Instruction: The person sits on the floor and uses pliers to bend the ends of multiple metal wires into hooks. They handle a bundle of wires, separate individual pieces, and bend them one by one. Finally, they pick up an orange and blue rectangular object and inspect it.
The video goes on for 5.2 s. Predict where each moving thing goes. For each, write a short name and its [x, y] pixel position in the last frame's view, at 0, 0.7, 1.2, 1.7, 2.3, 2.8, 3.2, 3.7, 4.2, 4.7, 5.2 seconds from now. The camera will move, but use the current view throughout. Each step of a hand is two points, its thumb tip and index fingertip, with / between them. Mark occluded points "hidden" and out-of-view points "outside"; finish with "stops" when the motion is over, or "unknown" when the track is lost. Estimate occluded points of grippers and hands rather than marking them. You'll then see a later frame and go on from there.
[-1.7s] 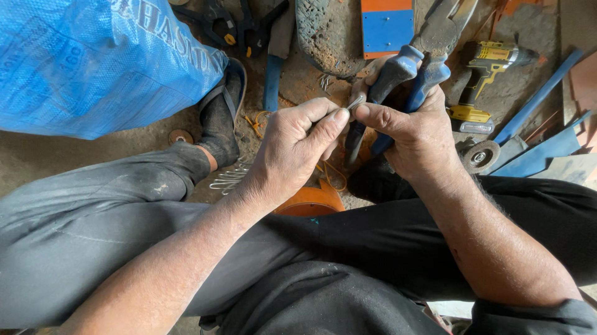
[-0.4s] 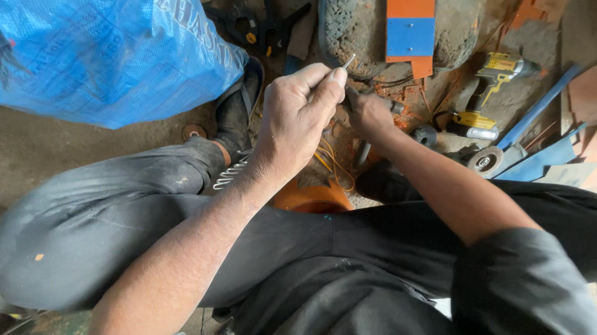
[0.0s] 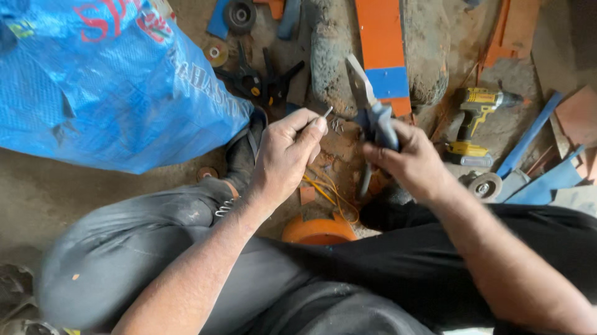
blue-handled pliers: [373, 110] [356, 134] [353, 139] [355, 140] [354, 139] [355, 137] [353, 142] [379, 124] [379, 113] [411, 105] [417, 105]
coil of metal wire: [227, 208] [225, 199] [224, 202] [221, 202] [222, 213] [241, 175] [239, 178] [264, 196] [287, 213] [253, 203] hidden
left hand: [323, 121]/[325, 138] [328, 125]/[330, 141] [329, 129]/[335, 137] [331, 129]/[335, 139] [328, 130]/[329, 139] [323, 134]/[321, 124] [323, 135]/[321, 135] [336, 143]/[333, 147] [313, 127]/[321, 121] [343, 140]/[350, 137] [348, 141]/[352, 146]
right hand: [362, 152]/[364, 146] [352, 166]/[354, 152] [351, 172]/[350, 149] [354, 173]/[350, 153] [350, 160]/[353, 134] [376, 155]/[372, 121] [381, 145]/[365, 119] [346, 157]/[351, 142] [351, 140]/[354, 128] [365, 129]/[373, 118] [364, 132]/[378, 113]

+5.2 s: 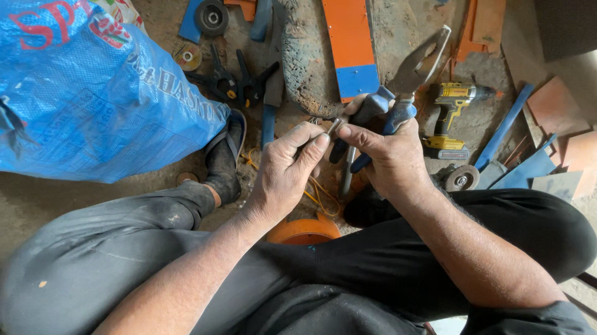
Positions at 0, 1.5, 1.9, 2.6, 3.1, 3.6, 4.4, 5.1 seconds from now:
blue-handled pliers: [394, 100] [393, 103] [381, 103] [338, 126] [345, 114] [339, 138] [339, 146] [337, 138]
coil of metal wire: hidden [235, 207] [227, 209] [214, 219] [208, 220] [202, 212] [199, 208] [198, 214]
left hand: [326, 139]/[332, 144] [332, 143]/[332, 158] [325, 136]/[318, 157] [304, 126]/[297, 156] [302, 120]/[293, 148] [306, 124]/[297, 147] [316, 138]/[313, 150] [305, 133]/[305, 121]
right hand: [342, 129]/[356, 109] [341, 134]/[351, 114] [338, 131]/[346, 119] [332, 136]/[331, 137] [337, 144]/[343, 136] [331, 169]/[329, 156] [332, 170]/[338, 157] [350, 159]/[351, 140]

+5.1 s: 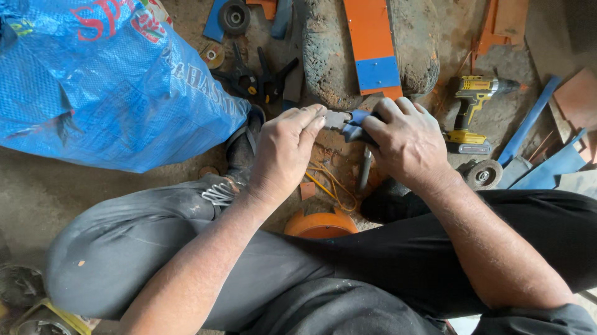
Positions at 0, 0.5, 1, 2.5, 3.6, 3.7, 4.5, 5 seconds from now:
blue-handled pliers: [353, 124] [354, 119] [369, 112] [402, 94] [395, 90] [386, 97] [346, 113] [354, 130]
coil of metal wire: [220, 194] [242, 169] [287, 199] hidden [257, 190] [250, 198] [232, 199] [234, 204]
left hand: [322, 117]/[322, 106] [313, 112]/[313, 114] [335, 128]/[336, 134] [343, 130]/[344, 139] [340, 126]/[341, 133] [335, 123]/[336, 129] [309, 112]/[311, 117] [315, 116]/[317, 122]
right hand: [365, 146]/[366, 126] [373, 131]/[368, 103] [336, 138]/[345, 122] [356, 121]/[365, 108] [357, 125]/[363, 108] [347, 127]/[352, 118] [342, 131]/[345, 126] [345, 155]/[347, 149]

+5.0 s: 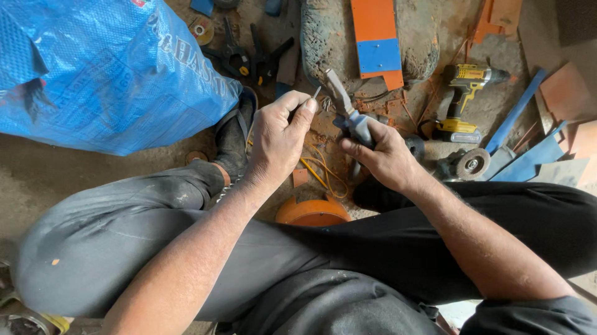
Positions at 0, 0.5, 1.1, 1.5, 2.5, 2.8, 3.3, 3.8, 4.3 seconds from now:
blue-handled pliers: [352, 119] [342, 122] [341, 127] [347, 114] [354, 128] [355, 130] [345, 136] [337, 149] [327, 149]
coil of metal wire: [226, 193] [226, 193] hidden hidden [300, 181] [301, 181] [296, 180] [284, 192] [295, 179]
left hand: [314, 101]/[315, 108] [321, 110]/[322, 119] [318, 116]/[313, 128] [279, 97]/[283, 106] [318, 105]/[317, 93] [319, 112]/[319, 108] [309, 82]/[299, 87] [306, 81]/[306, 87] [295, 103]/[290, 111]
right hand: [342, 144]/[344, 138] [336, 149]/[344, 137] [338, 148]/[343, 136] [340, 133]/[346, 125] [353, 142]/[361, 125] [358, 136]/[361, 125] [350, 147]/[359, 139] [339, 159]/[346, 152] [324, 160]/[330, 157]

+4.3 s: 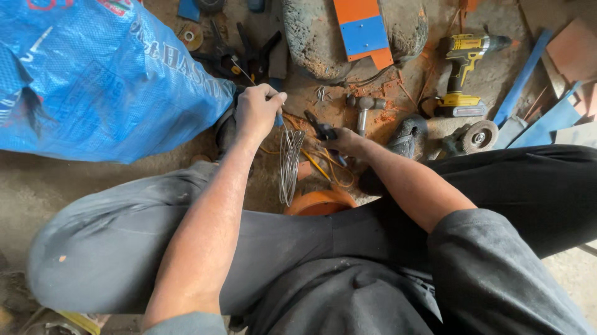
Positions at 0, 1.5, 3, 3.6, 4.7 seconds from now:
orange and blue rectangular sheath: [358, 14] outside outside outside [387, 92]
left hand: [284, 91]/[281, 99] [259, 18]/[261, 19] outside outside [370, 133]/[374, 19]
right hand: [325, 146]/[332, 142] [388, 39]/[415, 37] [334, 136]/[329, 97] [335, 123]/[332, 91] [444, 4]/[425, 26]

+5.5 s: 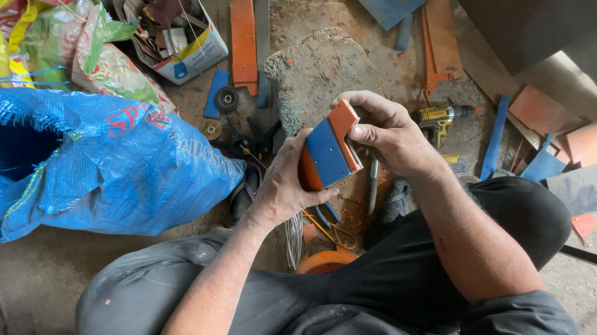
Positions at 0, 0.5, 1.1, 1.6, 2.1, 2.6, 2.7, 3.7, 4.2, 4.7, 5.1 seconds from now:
orange and blue rectangular sheath: [322, 158] [244, 156] [145, 146] [145, 169] [147, 170] [139, 171] [131, 170] [257, 128] [245, 148] [209, 100] [210, 103]
black spring clamp: [262, 141] [262, 141] [262, 141] [267, 153] [284, 86] [350, 95] stops
black spring clamp: [237, 142] [237, 142] [237, 142] [237, 142] [237, 142] [237, 142] [237, 142] [377, 70] [375, 83] [374, 97] [374, 97]
left hand: [339, 196]/[312, 128] [294, 176]/[295, 112] [189, 154]/[101, 137] [158, 161]/[128, 150] [159, 161]/[122, 143] [166, 173]/[118, 150] [166, 175]/[118, 153] [288, 157]/[226, 100] [293, 157]/[298, 98] [261, 149]/[296, 111] [144, 134]/[217, 75]
right hand: [358, 131]/[341, 106] [346, 121]/[334, 109] [277, 169]/[268, 163] [273, 153]/[256, 147] [290, 98]/[271, 82] [239, 150]/[228, 146] [238, 149]/[226, 146] [371, 82]/[381, 77] [385, 83]/[390, 55] [338, 159]/[325, 140] [307, 164]/[293, 159]

